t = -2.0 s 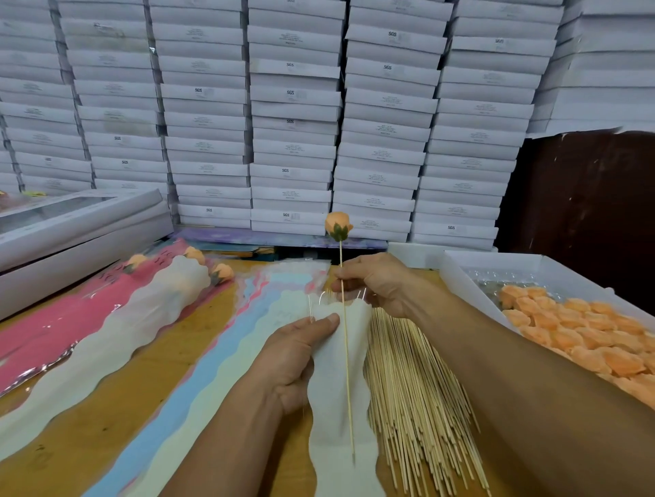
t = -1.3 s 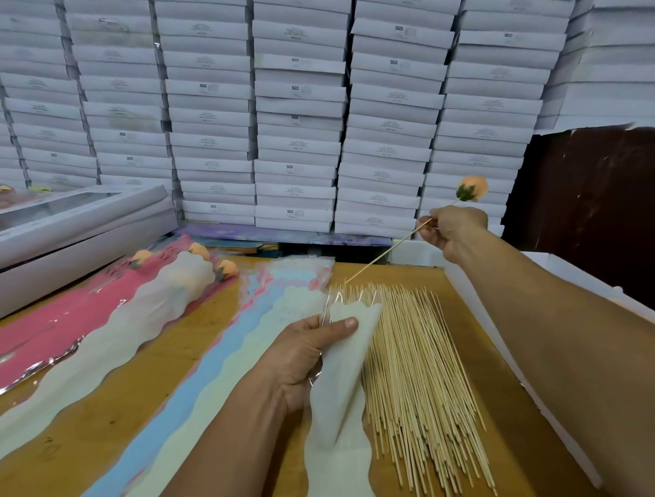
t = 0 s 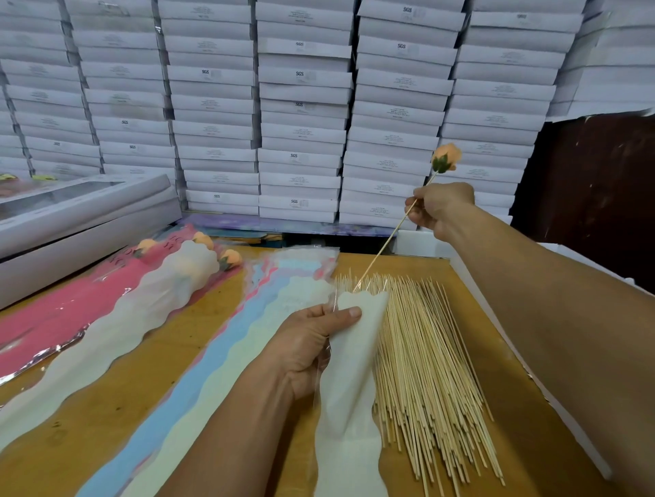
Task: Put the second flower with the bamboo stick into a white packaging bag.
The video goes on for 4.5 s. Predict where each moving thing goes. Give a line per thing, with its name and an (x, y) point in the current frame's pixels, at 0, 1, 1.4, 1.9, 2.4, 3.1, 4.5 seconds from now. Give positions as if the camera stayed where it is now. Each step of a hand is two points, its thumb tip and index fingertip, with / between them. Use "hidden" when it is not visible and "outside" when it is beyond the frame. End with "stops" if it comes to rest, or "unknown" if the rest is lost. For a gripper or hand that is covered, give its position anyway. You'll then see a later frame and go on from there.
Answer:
orange flower on a bamboo stick: (445, 158) (424, 169) (480, 153) (456, 161) (404, 181) (373, 197) (457, 159)
white wavy-edged packaging bag: (348, 430) (357, 432) (361, 430) (361, 431) (355, 431) (355, 432) (337, 447)
left hand: (365, 319)/(359, 320) (364, 323)/(353, 308) (362, 321)/(353, 307) (365, 324)/(357, 309) (367, 321)/(357, 309) (353, 307)/(351, 309) (369, 333)/(356, 314)
right hand: (416, 196)/(415, 199) (406, 207)/(405, 211) (443, 192)/(442, 191) (424, 199)/(423, 201) (387, 218)/(387, 222) (361, 243)/(358, 248) (435, 194)/(428, 191)

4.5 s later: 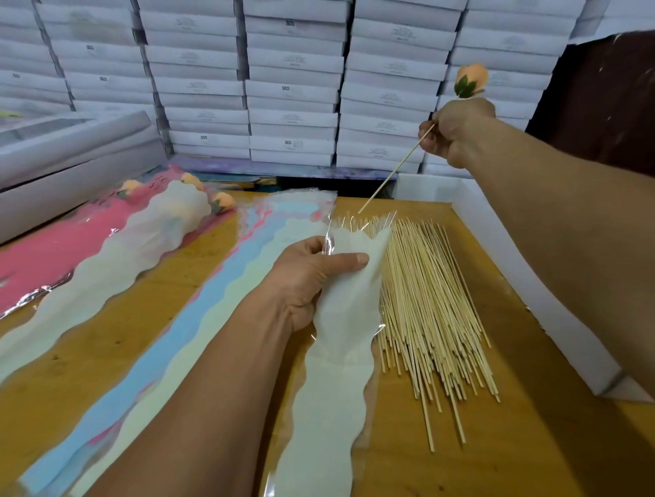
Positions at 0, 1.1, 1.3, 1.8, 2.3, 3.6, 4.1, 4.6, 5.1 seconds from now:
orange flower on a bamboo stick: (471, 81) (370, 119) (353, 137) (418, 115) (495, 98) (440, 106) (368, 121) (345, 160) (358, 190)
white wavy-edged packaging bag: (338, 374) (352, 369) (353, 371) (354, 381) (367, 384) (388, 390) (380, 388) (373, 367) (348, 365)
left hand: (371, 266)/(357, 250) (358, 247)/(355, 254) (354, 245)/(352, 250) (356, 251)/(325, 226) (360, 252)/(333, 182) (366, 259)/(356, 238) (369, 253)/(346, 217) (352, 240)/(337, 238) (356, 245)/(345, 246)
right hand: (443, 123)/(435, 122) (359, 168)/(359, 175) (350, 184)/(350, 189) (401, 155)/(398, 161) (455, 139)/(447, 139) (419, 148)/(412, 152) (360, 177)/(360, 183) (355, 214)/(350, 226) (349, 232)/(334, 218)

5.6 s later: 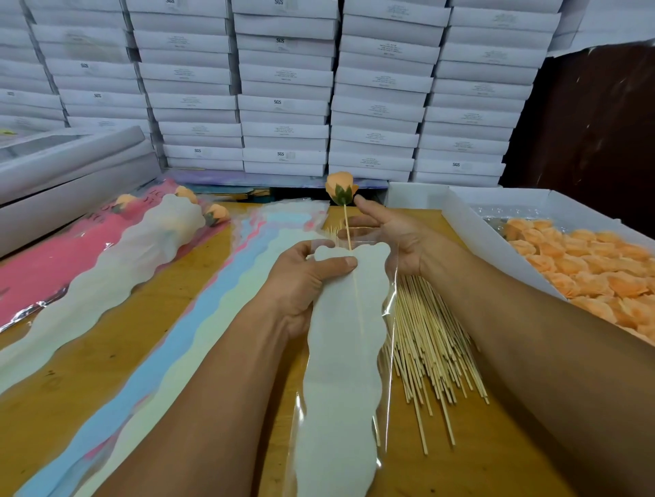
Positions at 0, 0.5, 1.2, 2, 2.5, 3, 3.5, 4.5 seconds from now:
orange flower on a bamboo stick: (341, 188) (345, 203) (335, 214) (347, 219) (348, 225) (357, 230) (362, 255) (333, 251)
white wavy-edged packaging bag: (343, 379) (349, 380) (356, 379) (359, 373) (368, 372) (367, 370) (355, 372) (354, 369)
left hand: (357, 265)/(339, 245) (356, 264)/(342, 249) (334, 247)/(340, 252) (357, 248)/(349, 247) (355, 249)/(358, 255) (334, 234)/(351, 249) (326, 234)/(349, 237) (328, 219)/(340, 237)
right hand: (350, 202)/(339, 230) (344, 227)/(340, 218) (378, 177)/(345, 210) (364, 211)/(353, 213) (362, 215)/(355, 220) (371, 209)/(361, 196) (390, 187)/(354, 203) (337, 251)/(331, 267)

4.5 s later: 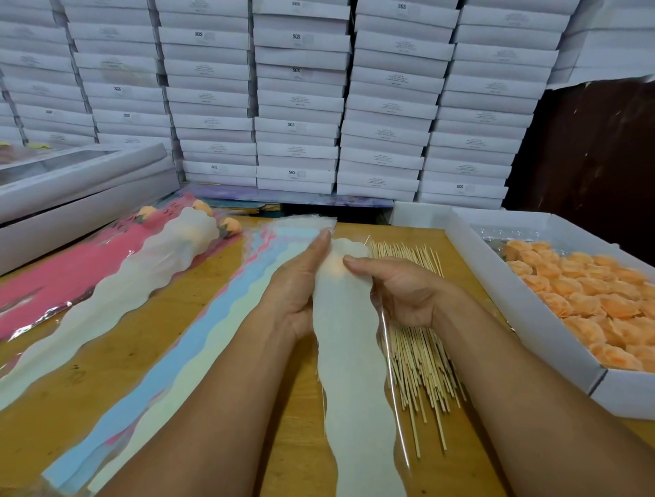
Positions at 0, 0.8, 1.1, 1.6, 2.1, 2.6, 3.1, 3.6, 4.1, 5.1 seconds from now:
orange flower on a bamboo stick: (338, 264) (337, 272) (332, 272) (320, 264) (313, 257) (312, 253) (321, 249) (376, 205) (421, 204) (353, 179)
white wavy-edged packaging bag: (354, 377) (371, 380) (367, 379) (376, 375) (369, 373) (361, 369) (361, 365) (374, 333) (384, 335) (319, 309)
left hand: (334, 235)/(345, 252) (336, 249)/(339, 255) (328, 251)/(334, 255) (314, 248)/(318, 252) (301, 241)/(308, 247) (299, 230)/(312, 244) (306, 221)/(321, 236) (357, 220)/(364, 242) (383, 262)/(370, 297) (320, 314)/(318, 303)
right hand: (342, 265)/(336, 280) (343, 268)/(329, 282) (335, 278)/(330, 295) (372, 364)/(382, 383) (370, 401)/(370, 410) (359, 405)/(360, 412) (351, 389)/(351, 397) (363, 323)/(351, 338) (376, 297)/(366, 311) (392, 284)/(371, 296)

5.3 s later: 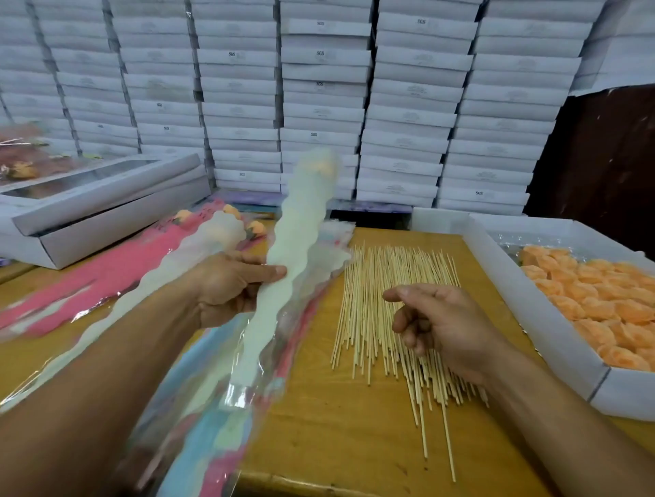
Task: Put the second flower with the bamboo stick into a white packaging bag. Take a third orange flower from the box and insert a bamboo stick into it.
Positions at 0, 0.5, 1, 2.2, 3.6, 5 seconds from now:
orange flower on a bamboo stick: (321, 166) (240, 182) (200, 207) stops
white wavy-edged packaging bag: (281, 271) (178, 262) (132, 278) (147, 262) stops
orange flower head: hidden hidden hidden hidden (532, 255) (542, 229)
left hand: (285, 276)/(290, 277) (177, 266)/(174, 262) (133, 292)/(121, 290) (360, 277)/(344, 286) (381, 280)/(381, 287) (389, 278)/(391, 287)
right hand: (398, 291)/(382, 296) (392, 298)/(378, 300) (386, 303)/(375, 306) (389, 306)/(379, 306) (534, 266)/(526, 263) (543, 215)/(540, 230)

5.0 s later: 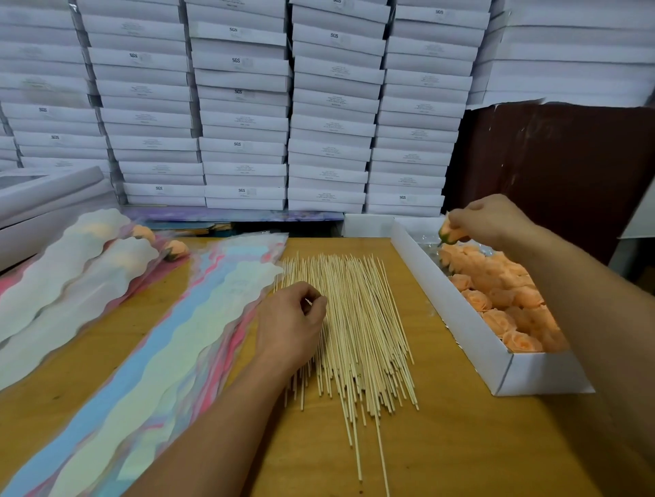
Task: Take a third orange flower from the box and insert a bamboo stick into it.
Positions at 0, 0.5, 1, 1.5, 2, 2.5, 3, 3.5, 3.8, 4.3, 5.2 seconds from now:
orange flower head: (452, 231) (350, 289) (316, 280) (294, 276) (293, 276) (284, 273) (287, 265) stops
thin bamboo stick: hidden hidden hidden hidden (363, 398) (368, 391) (348, 384) stops
left hand: (319, 292)/(322, 300) (347, 287)/(351, 284) (320, 282)/(319, 290) (296, 271)/(302, 286) (297, 270)/(304, 286) (283, 267)/(298, 282) (283, 259)/(304, 271) stops
right hand: (452, 218)/(452, 232) (343, 275)/(349, 294) (348, 264)/(346, 290) (342, 295)/(343, 295) (340, 293)/(343, 308) (314, 315)/(311, 318) (302, 312)/(298, 319) stops

